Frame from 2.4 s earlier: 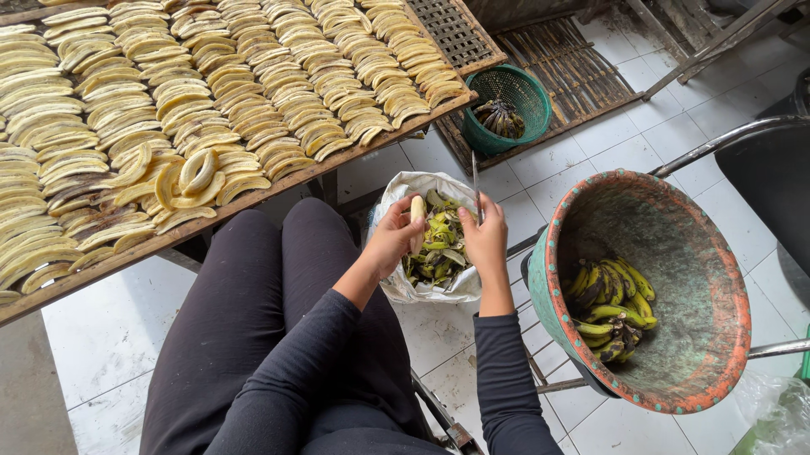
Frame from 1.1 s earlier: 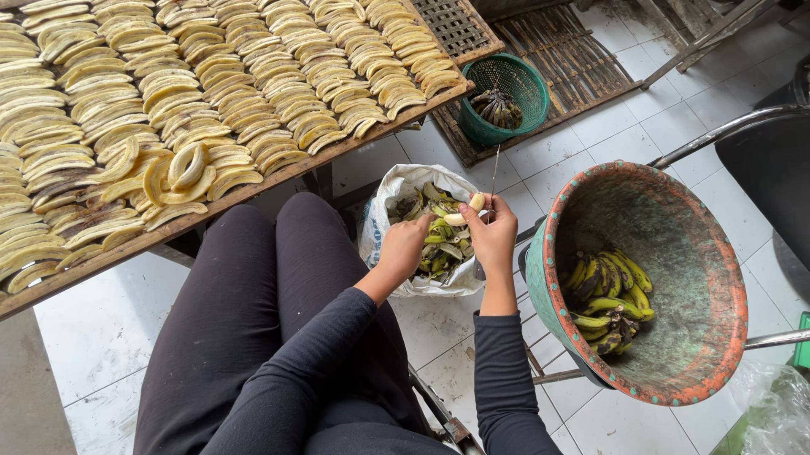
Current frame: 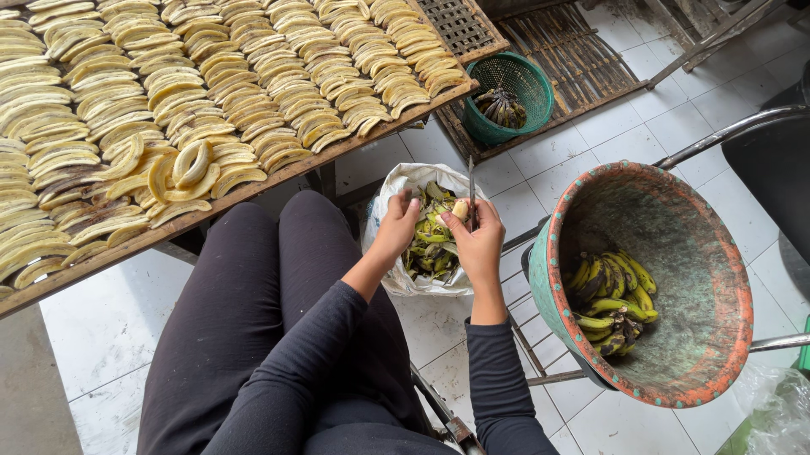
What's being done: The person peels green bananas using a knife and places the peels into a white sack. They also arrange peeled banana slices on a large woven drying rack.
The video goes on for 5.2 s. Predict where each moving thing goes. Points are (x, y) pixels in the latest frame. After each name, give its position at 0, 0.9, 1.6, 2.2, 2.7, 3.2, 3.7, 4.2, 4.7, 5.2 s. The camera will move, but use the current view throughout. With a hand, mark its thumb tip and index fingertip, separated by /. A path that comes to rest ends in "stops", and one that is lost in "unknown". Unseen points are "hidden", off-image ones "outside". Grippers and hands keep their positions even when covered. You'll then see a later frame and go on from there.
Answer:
knife: (472, 200) (399, 232) (418, 230) (494, 260) (602, 264) (593, 283) (525, 272) (484, 282) (477, 248) (461, 246)
peeled banana: (415, 210) (379, 203) (409, 216) (391, 219) (184, 164) stops
small green banana: hidden hidden hidden hidden hidden (587, 283) (498, 242) (433, 211) (441, 219) (403, 188)
left hand: (413, 201)/(412, 193) (355, 159)/(376, 143) (391, 173)/(415, 172) (397, 194)/(404, 184) (134, 143)/(142, 142) (220, 148)/(222, 142) (480, 242)/(489, 233) (435, 226)/(452, 204) (444, 240)/(465, 220) (394, 187)/(403, 172)
right hand: (443, 213)/(457, 207) (408, 260)/(404, 222) (419, 237)/(420, 201) (446, 216)/(461, 180) (589, 284)/(614, 264) (586, 299)/(592, 292) (505, 263)/(512, 246) (487, 252)/(489, 218) (473, 248)/(471, 229) (471, 221)/(454, 231)

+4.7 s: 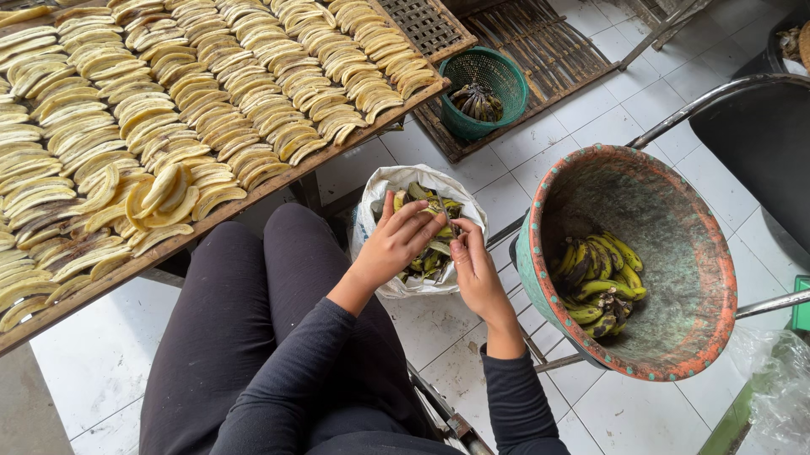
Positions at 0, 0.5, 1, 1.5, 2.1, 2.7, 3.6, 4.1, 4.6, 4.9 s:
knife: (458, 240) (444, 241) (447, 240) (438, 203) (436, 202) (477, 212) (477, 203) (408, 259) (376, 247) (374, 246)
small green banana: (420, 215) (381, 189) (398, 203) (401, 214) (406, 219) (349, 204) (404, 209) (370, 213) (347, 204) (341, 203)
green banana peel: hidden hidden hidden (424, 209) (419, 218) (445, 197) hidden hidden hidden hidden
left hand: (426, 236)/(444, 213) (372, 189)/(380, 173) (390, 203)/(396, 190) (392, 207)/(407, 201) (414, 215)/(423, 217) (327, 195)/(343, 191) (403, 228)/(409, 195) (346, 189)/(360, 176) (314, 178)/(332, 166) (305, 181)/(321, 166)
right hand: (454, 240)/(450, 222) (451, 216)/(436, 227) (421, 227)/(425, 211) (441, 212)/(440, 205) (413, 204)/(414, 205) (458, 195)/(455, 195) (460, 202)/(459, 190) (406, 234)/(391, 215) (380, 263)/(374, 224) (380, 263)/(373, 224)

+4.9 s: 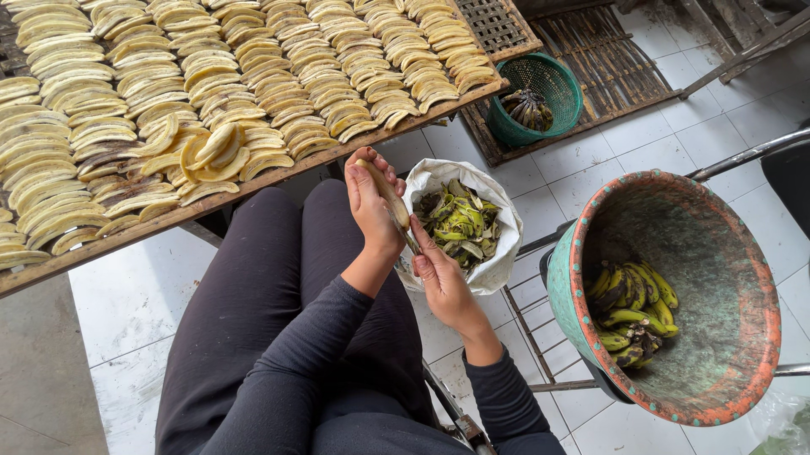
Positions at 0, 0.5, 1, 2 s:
knife: (411, 240) (437, 232) (491, 253) (564, 299)
small green banana: (386, 192) (425, 216) (419, 213) (213, 150)
left hand: (353, 165)/(370, 153) (403, 178)/(426, 178) (396, 176)/(435, 170) (249, 146)/(235, 134)
right hand: (415, 257)/(413, 218) (434, 235)/(434, 199) (451, 220)/(448, 179) (584, 322)/(574, 306)

